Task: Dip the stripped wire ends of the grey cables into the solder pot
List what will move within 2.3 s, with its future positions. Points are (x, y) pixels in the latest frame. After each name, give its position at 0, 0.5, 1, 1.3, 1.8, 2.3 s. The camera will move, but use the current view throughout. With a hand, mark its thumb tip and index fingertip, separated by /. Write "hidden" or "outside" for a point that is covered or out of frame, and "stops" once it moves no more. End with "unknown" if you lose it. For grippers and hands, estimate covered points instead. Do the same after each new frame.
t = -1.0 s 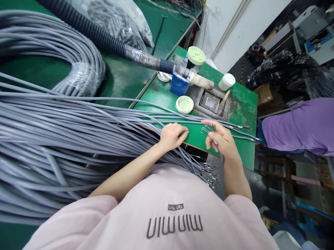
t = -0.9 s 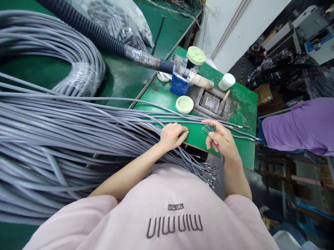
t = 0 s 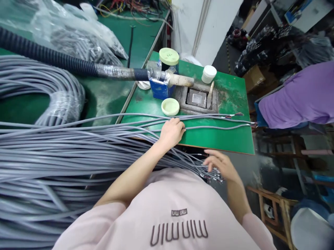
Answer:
grey cable with stripped wire ends: (215, 160) (227, 137) (195, 153) stops
left hand: (185, 129)/(183, 129) (189, 147)/(191, 143) (191, 143)/(193, 145) (185, 137)/(185, 137) (185, 132)/(183, 133) (187, 137)/(185, 137)
right hand: (210, 157)/(205, 153) (229, 144)/(223, 137) (196, 159)/(191, 160) (191, 148)/(188, 152) (190, 149)/(186, 153) (190, 143)/(186, 138)

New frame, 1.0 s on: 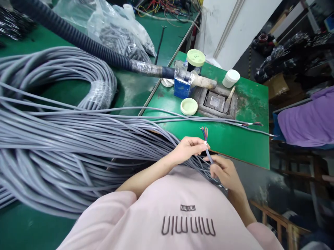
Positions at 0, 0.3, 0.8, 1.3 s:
left hand: (208, 147)/(209, 149) (203, 140)/(202, 139) (204, 134)/(201, 135) (205, 139)/(202, 139)
right hand: (209, 164)/(204, 163) (206, 152)/(202, 155) (205, 152)/(200, 155) (206, 146)/(202, 140)

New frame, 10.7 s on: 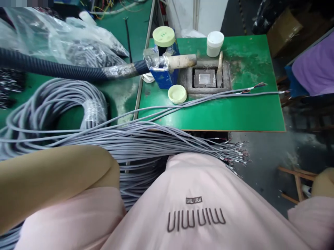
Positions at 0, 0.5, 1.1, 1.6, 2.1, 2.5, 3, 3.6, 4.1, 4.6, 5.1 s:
grey cable with stripped wire ends: hidden hidden hidden (256, 150) (227, 140) (203, 132) (205, 131) (210, 114) (212, 108) (214, 101) (234, 96)

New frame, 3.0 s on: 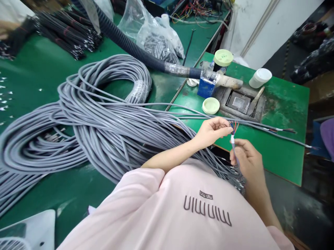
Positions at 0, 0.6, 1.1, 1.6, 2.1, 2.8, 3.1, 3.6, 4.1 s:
grey cable with stripped wire ends: (234, 153) (245, 141) (240, 133) (245, 129) (261, 130) (260, 130) (261, 130) (263, 133) (247, 152)
left hand: (236, 130)/(229, 129) (217, 123)/(215, 123) (209, 124)/(210, 124) (209, 124)/(210, 124) (209, 124)/(210, 125) (208, 124)/(210, 125) (208, 124)/(210, 125) (210, 123)/(210, 124) (236, 126)/(236, 125)
right hand: (234, 146)/(231, 142) (226, 112)/(229, 121) (211, 100)/(214, 105) (220, 98)/(222, 103) (247, 101)/(247, 103) (245, 100)/(246, 103) (245, 100)/(246, 102) (248, 104)/(246, 109) (238, 127)/(237, 136)

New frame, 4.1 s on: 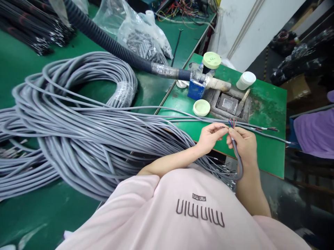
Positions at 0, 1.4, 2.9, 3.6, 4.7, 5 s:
grey cable with stripped wire ends: (237, 154) (220, 158) (213, 153) (253, 132) (252, 105) (271, 101)
left hand: (227, 129)/(227, 128) (226, 145)/(229, 149) (214, 137)/(219, 140) (206, 128)/(209, 124) (202, 132)/(204, 129) (201, 131)/(202, 127)
right hand: (229, 130)/(228, 138) (232, 135)/(236, 138) (222, 130)/(222, 130) (225, 114)/(221, 108) (220, 90)/(217, 92) (250, 90)/(246, 92)

